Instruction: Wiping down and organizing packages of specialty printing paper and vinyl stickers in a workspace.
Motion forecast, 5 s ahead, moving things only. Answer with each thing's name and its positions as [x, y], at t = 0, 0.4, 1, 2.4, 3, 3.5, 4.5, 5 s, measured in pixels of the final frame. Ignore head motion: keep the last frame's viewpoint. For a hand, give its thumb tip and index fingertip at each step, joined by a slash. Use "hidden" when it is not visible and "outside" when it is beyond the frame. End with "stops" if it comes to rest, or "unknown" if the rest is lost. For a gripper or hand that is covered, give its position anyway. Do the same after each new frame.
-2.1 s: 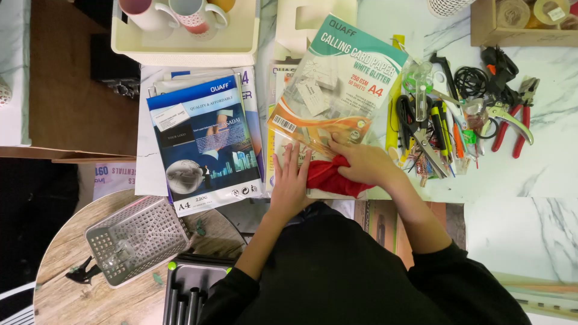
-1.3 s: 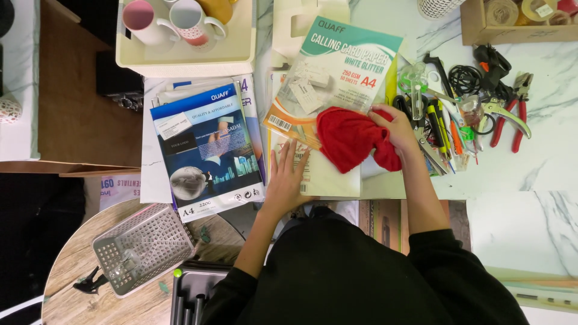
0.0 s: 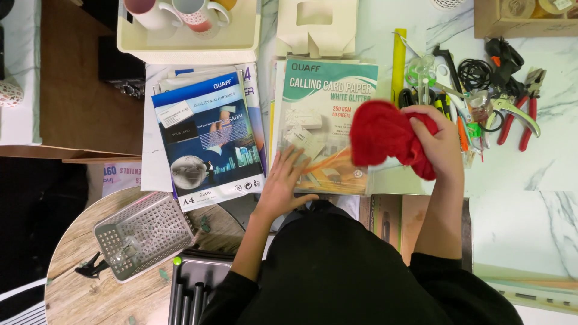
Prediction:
red cloth: [388, 136] [312, 162] [295, 133] [425, 106] [440, 110] [383, 122] [283, 141] [334, 136]
teal and orange calling card paper pack: [327, 126] [328, 122] [331, 119] [331, 132] [328, 108] [311, 132] [314, 128] [285, 113]
left hand: [317, 197]/[309, 158] [309, 188]/[275, 148] [313, 186]/[273, 147] [331, 198]/[333, 171] [297, 183]/[309, 155] [286, 173]/[288, 163] [285, 172]/[280, 158] [274, 174]/[272, 165]
right hand: [410, 122]/[403, 114] [306, 182]/[294, 166] [292, 143]/[280, 127] [435, 97]/[440, 80] [451, 102]/[462, 82] [384, 126]/[384, 107] [280, 157]/[269, 140] [340, 147]/[329, 129]

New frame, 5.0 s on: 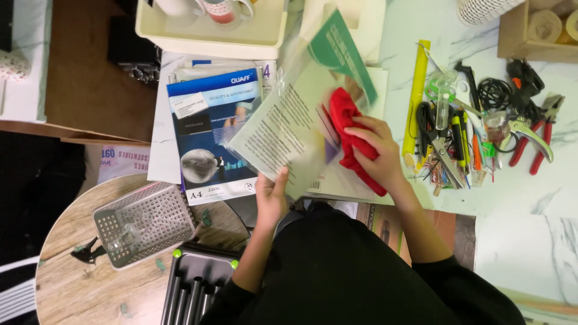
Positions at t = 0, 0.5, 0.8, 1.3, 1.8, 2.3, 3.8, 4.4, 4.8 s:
red cloth: [353, 138] [315, 142] [310, 148] [310, 146] [299, 135] [313, 69] [329, 159] [369, 94] [374, 93]
teal and orange calling card paper pack: [303, 110] [240, 106] [225, 124] stops
white floral scented paper pack: [348, 172] [348, 172] [348, 172] [348, 172] [348, 172] [325, 117] [361, 111] [382, 137] [383, 152]
left hand: [285, 171]/[283, 162] [226, 168]/[236, 150] [238, 181]/[242, 156] [303, 177]/[284, 146] [298, 172]/[292, 163] [299, 174]/[295, 162] [326, 181]/[303, 145] [332, 179]/[303, 146] [340, 197]/[347, 165]
right hand: [357, 150]/[349, 130] [324, 152]/[309, 136] [315, 159]/[302, 144] [312, 146]/[301, 131] [298, 148]/[289, 130] [312, 72]/[304, 57] [331, 176]/[323, 158] [368, 90]/[366, 70] [375, 88]/[376, 67]

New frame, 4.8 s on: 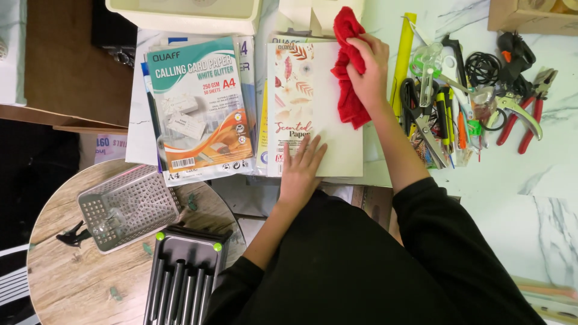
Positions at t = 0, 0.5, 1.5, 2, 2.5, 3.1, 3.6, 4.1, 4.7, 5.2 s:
red cloth: [350, 69] [406, 66] [281, 144] [284, 95] [332, 98] [322, 100] [302, 109] [297, 112] stops
white floral scented paper pack: [315, 109] [315, 116] [314, 112] [312, 113] [305, 108] [219, 76] [202, 112] stops
left hand: [319, 178]/[324, 144] [311, 183]/[322, 158] [261, 149]/[275, 135] [261, 143]/[273, 131] [269, 138]/[268, 126] [208, 147]/[210, 121] [242, 168]/[234, 139] [241, 160]/[243, 129] [258, 160]/[260, 129] [258, 165]/[256, 139]
right hand: [352, 64]/[351, 41] [416, 67]/[417, 45] [289, 166]/[273, 147] [279, 101]/[271, 83] [335, 99]/[329, 80] [327, 101]/[322, 81] [306, 112]/[297, 94] [300, 120]/[290, 104] stops

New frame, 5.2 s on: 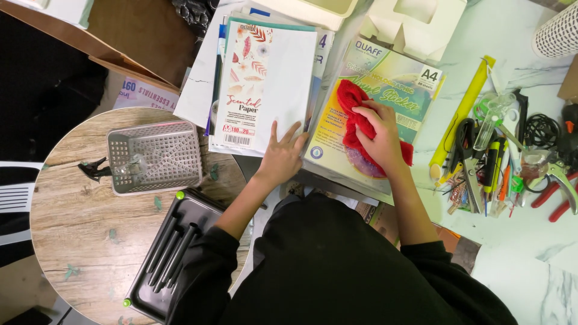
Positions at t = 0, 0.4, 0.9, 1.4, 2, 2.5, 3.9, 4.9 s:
red cloth: [359, 118] [320, 139] [353, 65] [365, 105] [345, 150] [413, 77] [435, 134] [359, 146]
rainbow vinyl sticker pack: [373, 114] [373, 114] [370, 115] [374, 110] [369, 108] [369, 118] [373, 125] [369, 130]
left hand: [298, 160]/[304, 135] [312, 161]/[307, 138] [313, 160]/[308, 132] [313, 160]/[306, 129] [329, 158]/[326, 137] [328, 159]/[328, 140] [352, 176]/[369, 155] [311, 147]/[333, 141]
right hand: [357, 128]/[355, 110] [317, 156]/[310, 139] [345, 71]/[348, 53] [363, 115]/[363, 98] [341, 168]/[342, 148] [400, 79]/[412, 61] [439, 122]/[452, 109] [354, 160]/[358, 140]

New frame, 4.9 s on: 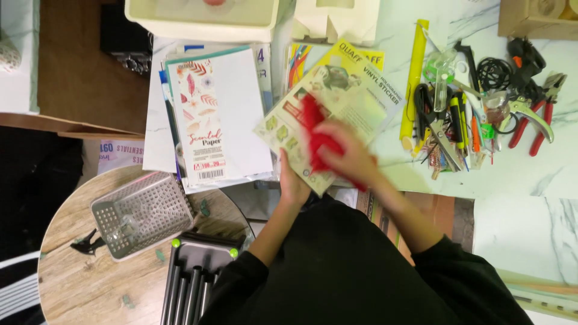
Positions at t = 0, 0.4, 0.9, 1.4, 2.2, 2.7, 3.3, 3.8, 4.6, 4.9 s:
red cloth: [322, 137] [337, 85] [289, 158] [369, 86] [340, 90] [311, 106] [312, 108] [288, 143] [277, 140] [313, 105]
rainbow vinyl sticker pack: [329, 117] [329, 120] [331, 120] [325, 120] [249, 95] [222, 120] [215, 117] stops
yellow and white inkjet paper pack: [305, 61] [305, 61] [305, 61] [305, 61] [305, 61] [305, 61] [305, 61] [305, 61] [305, 61] [319, 109]
left hand: [282, 150]/[302, 138] [286, 156]/[296, 145] [270, 161]/[291, 145] [296, 155]/[298, 145] [245, 170]/[248, 164] [232, 168]/[247, 150] [209, 166]/[233, 150] [290, 170]/[279, 145] [291, 172]/[255, 134] [290, 175]/[291, 146]
right hand: [322, 151]/[319, 132] [336, 83]/[326, 64] [292, 169]/[282, 151] [366, 85]/[364, 62] [343, 104]/[339, 84] [318, 120]/[306, 103] [317, 118]/[306, 102] [290, 156]/[281, 140] [281, 156]/[270, 142] [313, 113]/[308, 101]

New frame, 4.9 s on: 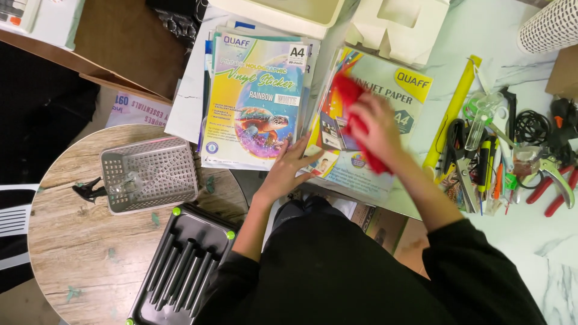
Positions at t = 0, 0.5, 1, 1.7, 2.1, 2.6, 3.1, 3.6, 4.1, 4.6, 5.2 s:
red cloth: [356, 116] [351, 134] [418, 97] [392, 167] [405, 212] [390, 214] [378, 215] [425, 213] [418, 177] [350, 135] [316, 109]
yellow and white inkjet paper pack: [367, 122] [370, 121] [366, 128] [377, 133] [375, 138] [374, 138] [379, 140] [390, 136] [361, 123] [368, 130] [365, 126]
left hand: [313, 178]/[323, 150] [362, 178]/[341, 134] [361, 199]/[354, 148] [355, 196]/[357, 152] [354, 201]/[363, 165] [352, 202]/[356, 170] [360, 198]/[366, 167] [359, 180]/[368, 148] [306, 135]/[319, 129] [308, 144]/[314, 138] [298, 141]/[309, 137]
right hand: [354, 123]/[353, 111] [345, 151]/[349, 131] [409, 94]/[417, 79] [383, 173]/[393, 159] [412, 194]/[410, 178] [395, 201]/[389, 185] [380, 206]/[379, 182] [448, 210]/[443, 176] [426, 174]/[439, 150] [338, 160]/[337, 138] [302, 124]/[302, 102]

